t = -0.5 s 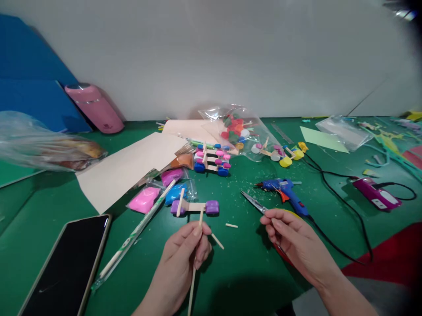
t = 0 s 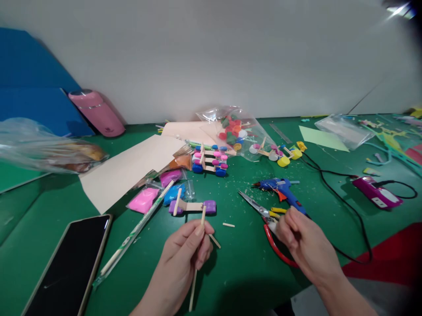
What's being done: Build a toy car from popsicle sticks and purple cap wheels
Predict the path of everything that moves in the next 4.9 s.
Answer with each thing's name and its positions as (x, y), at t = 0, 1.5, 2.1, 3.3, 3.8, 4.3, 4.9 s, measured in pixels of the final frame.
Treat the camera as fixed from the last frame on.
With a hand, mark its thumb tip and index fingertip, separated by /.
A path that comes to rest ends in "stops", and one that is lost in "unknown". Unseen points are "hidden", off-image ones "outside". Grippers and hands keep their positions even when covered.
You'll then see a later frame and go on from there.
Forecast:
thin wooden stick: (197, 257) (199, 230) (207, 234) (209, 241) (209, 240) (210, 240) (210, 234)
scissors with red and yellow handles: (269, 219) (244, 239) (243, 242) (246, 254) hidden hidden (248, 248)
left hand: (202, 223)/(214, 233) (200, 232)/(213, 231) (203, 239)/(216, 248) (210, 240)/(217, 251) (213, 239)/(212, 253) (215, 239)/(212, 252) (214, 235)/(212, 246)
right hand: (290, 210)/(292, 236) (256, 267)/(247, 224) (250, 272)/(241, 226) (249, 271)/(238, 248) unknown

